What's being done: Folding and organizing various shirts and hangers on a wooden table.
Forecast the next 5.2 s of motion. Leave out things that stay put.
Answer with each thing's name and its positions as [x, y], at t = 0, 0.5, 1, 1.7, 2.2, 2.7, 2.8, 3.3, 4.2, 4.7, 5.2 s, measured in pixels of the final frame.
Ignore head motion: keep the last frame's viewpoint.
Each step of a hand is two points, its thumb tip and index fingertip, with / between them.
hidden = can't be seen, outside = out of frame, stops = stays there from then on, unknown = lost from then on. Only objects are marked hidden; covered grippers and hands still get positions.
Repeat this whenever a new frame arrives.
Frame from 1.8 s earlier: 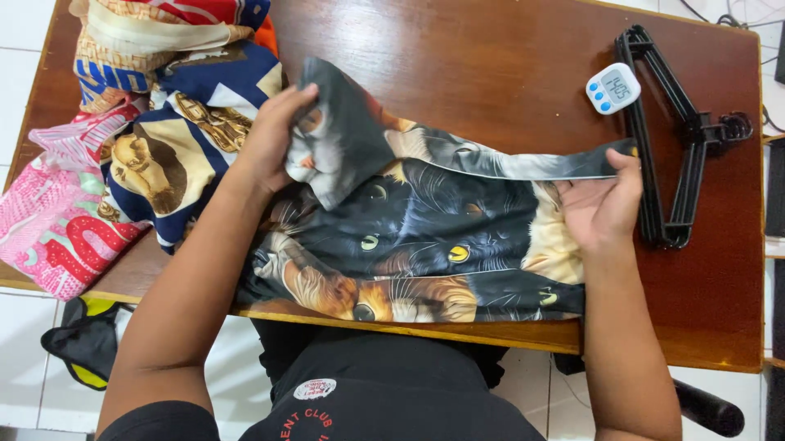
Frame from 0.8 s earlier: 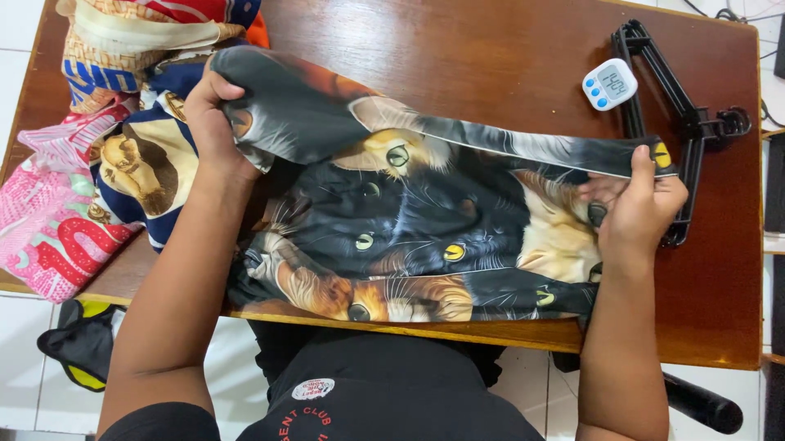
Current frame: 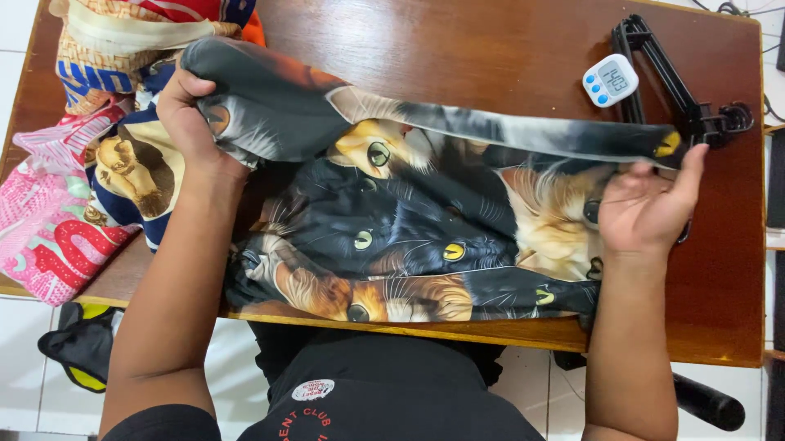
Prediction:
left hand: [210, 86]/[213, 68] [248, 70]/[264, 65] [273, 72]/[268, 83] [248, 50]/[262, 57] [301, 101]/[314, 112] [312, 116]/[333, 129] [293, 101]/[318, 102] [257, 85]/[270, 93] [305, 98]/[309, 84] [318, 132]/[323, 138] [316, 107]/[312, 150]
right hand: [694, 147]/[666, 148] [652, 151]/[639, 138] [680, 145]/[636, 129] [698, 155]/[667, 131] [709, 155]/[660, 127] [688, 153]/[620, 131] [701, 158]/[634, 130] [716, 167]/[677, 131] [709, 161]/[665, 134] [697, 156]/[645, 136] [698, 154]/[650, 135]

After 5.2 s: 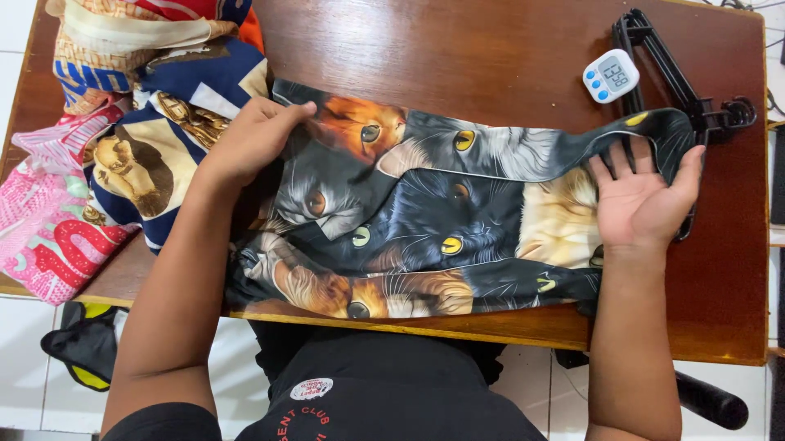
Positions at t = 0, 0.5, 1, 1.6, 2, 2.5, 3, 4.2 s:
left hand: [313, 105]/[309, 149] [287, 101]/[275, 83] [277, 84]/[290, 72] [286, 90]/[286, 64] [276, 77]/[283, 65] [282, 82]/[286, 66] [307, 94]/[314, 81] [295, 92]/[292, 61]
right hand: [699, 151]/[650, 133] [653, 140]/[640, 148] [705, 158]/[666, 139] [714, 156]/[670, 127] [712, 161]/[687, 135] [695, 146]/[661, 127] [669, 161]/[689, 157] [733, 157]/[703, 143]

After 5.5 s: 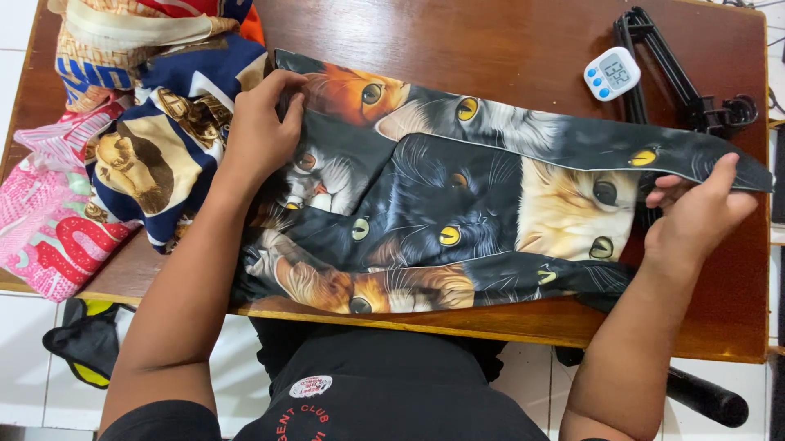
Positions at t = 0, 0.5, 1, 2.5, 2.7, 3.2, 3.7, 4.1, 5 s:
navy shirt with gold portraits: [171, 135] [171, 135] [171, 135] [171, 135] [152, 139] [141, 140] stops
left hand: [299, 94]/[309, 85] [300, 91]/[305, 87] [305, 91]/[299, 93] [291, 71]/[293, 98] [246, 53]/[257, 74] [277, 114]/[290, 81] [269, 86]/[280, 89] [300, 121]/[281, 106] [297, 93]/[285, 97]
right hand: [728, 157]/[717, 169] [754, 168]/[706, 159] [742, 169]/[768, 172] [433, 176]/[413, 169] [436, 172]/[422, 165] [433, 180]/[430, 167] [451, 175]/[443, 175] [431, 210]/[424, 209] [583, 165]/[586, 140]

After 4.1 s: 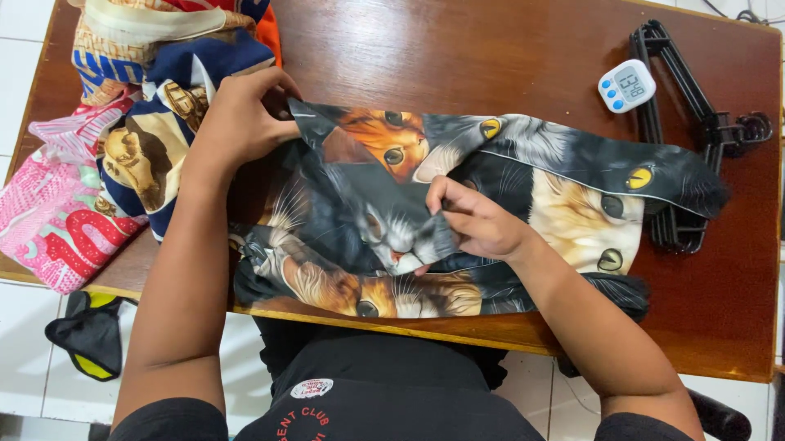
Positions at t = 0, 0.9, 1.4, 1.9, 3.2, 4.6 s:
cat-print long-sleeve shirt: [432, 217] [432, 219] [441, 239] [456, 271] [470, 298] [411, 215]
left hand: [315, 125]/[297, 110] [313, 97]/[301, 100] [385, 172]/[392, 166] [432, 303]/[467, 270] [437, 276]/[450, 224] [242, 198]/[250, 182]
right hand: [442, 216]/[435, 215] [592, 176]/[596, 152] [465, 289]/[469, 234] [508, 234]/[490, 208] [510, 277]/[489, 245] [601, 222]/[575, 203]

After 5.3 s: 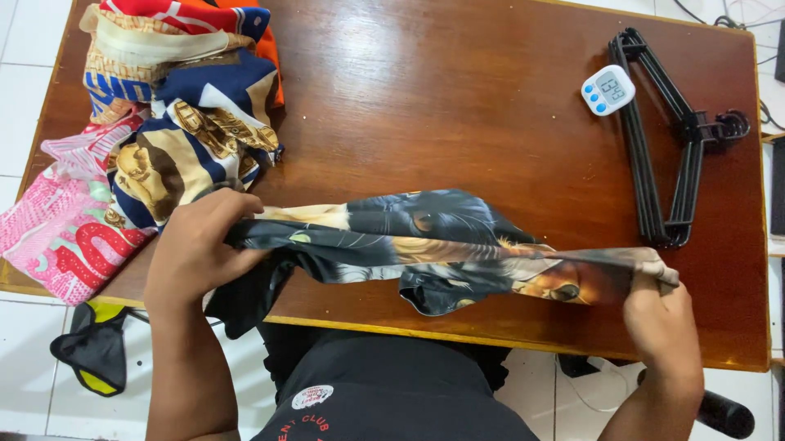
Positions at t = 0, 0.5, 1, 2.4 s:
cat-print long-sleeve shirt: [423, 249] [448, 264] [429, 243] [405, 250]
navy shirt with gold portraits: [196, 141] [196, 141] [196, 141] [227, 91]
pink patterned shirt: [67, 220] [67, 220] [67, 220] [78, 130]
beige and red noodle-print shirt: [159, 50] [159, 50] [159, 50] [163, 14]
orange garment: [271, 59] [271, 59] [271, 59] [286, 12]
left hand: [268, 241]/[258, 218] [249, 277]/[265, 264] [267, 185]/[242, 194] [250, 153]/[194, 84]
right hand: [648, 255]/[615, 268] [704, 262]/[689, 253] [665, 236]/[616, 220] [566, 250]/[553, 231]

